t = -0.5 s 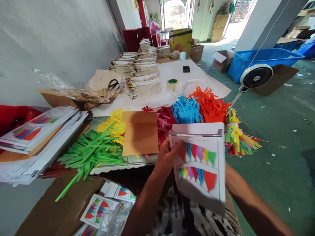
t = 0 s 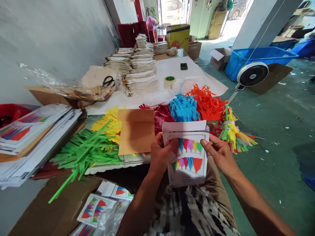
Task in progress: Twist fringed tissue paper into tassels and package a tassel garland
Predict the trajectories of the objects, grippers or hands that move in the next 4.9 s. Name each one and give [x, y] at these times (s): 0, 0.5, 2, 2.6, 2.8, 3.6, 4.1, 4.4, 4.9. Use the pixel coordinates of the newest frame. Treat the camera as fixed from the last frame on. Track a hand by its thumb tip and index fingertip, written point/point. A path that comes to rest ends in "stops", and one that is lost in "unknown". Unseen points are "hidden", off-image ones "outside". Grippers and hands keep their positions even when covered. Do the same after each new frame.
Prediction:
white printed tassel garland package: [186, 154] [190, 172] [199, 195] [202, 194] [201, 194] [199, 192] [198, 190] [197, 191] [197, 188]
left hand: [178, 140]/[173, 135] [181, 145]/[174, 143] [182, 171]/[186, 165] [184, 166]/[186, 164] [183, 168]/[185, 164] [184, 167]/[187, 164] [182, 167]/[185, 164] [183, 173]/[186, 169] [193, 167]/[196, 162]
right hand: [201, 142]/[195, 135] [204, 147]/[201, 140] [218, 174]/[214, 171] [219, 173]/[212, 165] [219, 175]/[212, 170] [213, 171]/[209, 166] [210, 169]/[207, 165] [213, 173]/[208, 170] [207, 168]/[200, 160]

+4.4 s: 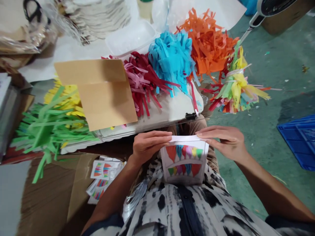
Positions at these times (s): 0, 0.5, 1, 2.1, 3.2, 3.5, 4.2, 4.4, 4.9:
white printed tassel garland package: [184, 160] [185, 157] [185, 157] [200, 171] [198, 146] [197, 147] [197, 143] [196, 142] [192, 141]
left hand: [169, 143]/[172, 139] [181, 136]/[185, 129] [181, 135]/[184, 129] [182, 183]/[202, 178] [191, 148]/[192, 139] [191, 150]/[193, 143] [182, 143]/[186, 139] [182, 140]/[187, 136] [189, 140]/[191, 130]
right hand: [204, 139]/[198, 137] [198, 134]/[190, 127] [195, 133]/[190, 130] [219, 166]/[214, 162] [216, 150]/[209, 144] [216, 149]/[211, 145] [223, 143]/[218, 138] [219, 141]/[215, 137] [207, 135]/[203, 133]

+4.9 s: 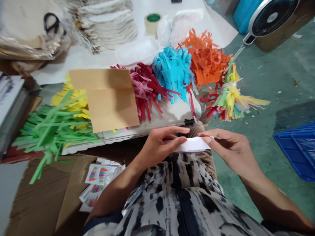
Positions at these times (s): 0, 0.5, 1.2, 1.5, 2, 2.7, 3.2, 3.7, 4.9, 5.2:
white printed tassel garland package: [190, 144] [186, 151] [187, 152] [186, 153] [188, 150] [169, 108] [167, 101] [168, 104] [186, 107] [187, 110]
multicolored tissue tassel bundle: [231, 93] [231, 93] [231, 93] [231, 93] [231, 93] [231, 93] [231, 93] [231, 93] [222, 124] [224, 133]
left hand: [188, 143]/[189, 135] [184, 149]/[186, 136] [178, 144]/[181, 138] [173, 143]/[179, 138] [178, 143]/[179, 122] [229, 61]/[238, 46] [197, 117]/[201, 97] [191, 118]/[191, 108] [209, 121]/[211, 126] [196, 132]/[188, 136]
right hand: [203, 139]/[200, 137] [198, 144]/[194, 138] [205, 142]/[200, 139] [206, 141]/[199, 138] [197, 132]/[194, 130] [210, 107]/[205, 108] [218, 126]/[213, 125] [241, 91]/[229, 86] [213, 118]/[214, 121] [224, 134]/[214, 121]

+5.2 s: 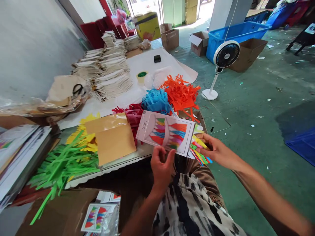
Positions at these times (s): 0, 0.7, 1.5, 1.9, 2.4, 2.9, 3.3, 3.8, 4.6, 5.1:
white printed tassel garland package: [165, 133] [170, 144] [189, 151] [172, 137] [199, 135] [189, 164] [179, 175] [180, 171] [181, 174] [181, 174]
multicolored tissue tassel bundle: [198, 148] [204, 156] hidden hidden hidden hidden hidden hidden hidden hidden
left hand: [174, 150]/[170, 155] [171, 154]/[172, 152] [184, 161]/[188, 160] [170, 148]/[173, 146] [212, 196]/[213, 182] [182, 167]/[177, 156] [173, 165]/[159, 145] [164, 164]/[161, 155] [169, 155]/[168, 144] [176, 153]/[179, 151]
right hand: [196, 148]/[190, 138] [201, 163]/[197, 147] [226, 147]/[197, 148] [223, 159]/[217, 144] [213, 143]/[213, 134] [205, 157]/[199, 142] [193, 163]/[194, 141] [199, 160]/[197, 152] [198, 155]/[193, 148] [197, 155]/[194, 148]

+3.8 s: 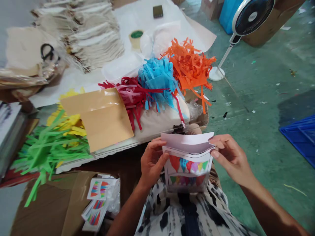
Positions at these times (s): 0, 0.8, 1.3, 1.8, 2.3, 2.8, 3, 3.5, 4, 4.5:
white printed tassel garland package: [187, 164] [189, 168] [189, 168] [190, 167] [191, 167] [193, 170] stops
left hand: [168, 155]/[165, 144] [175, 146]/[174, 132] [184, 143]/[188, 141] [190, 139]/[195, 140] [191, 143]/[192, 131] [185, 141]/[189, 139] [186, 143]/[190, 141] [181, 148]/[193, 147] [181, 145]/[187, 142] [177, 153]/[188, 150]
right hand: [210, 152]/[209, 143] [210, 146]/[206, 138] [209, 146]/[206, 138] [209, 143]/[203, 138] [210, 143]/[205, 140] [213, 146]/[204, 140] [214, 148]/[204, 140] [215, 152]/[203, 147] [217, 151]/[205, 144] [216, 154]/[203, 149]

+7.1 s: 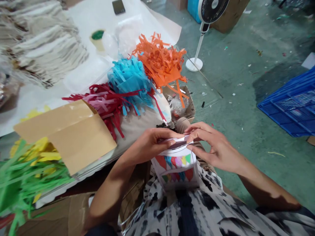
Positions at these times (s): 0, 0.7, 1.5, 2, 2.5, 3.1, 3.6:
left hand: [179, 142]/[186, 138] [180, 141]/[187, 134] [178, 140]/[184, 131] [180, 141]/[185, 133] [179, 144]/[187, 138] [175, 154]/[181, 138] [173, 157]/[187, 145]
right hand: [190, 147]/[189, 145] [185, 148]/[188, 142] [186, 147]/[185, 138] [187, 146]/[186, 139] [190, 148]/[190, 139] [192, 146]/[188, 138] [190, 152]/[185, 145]

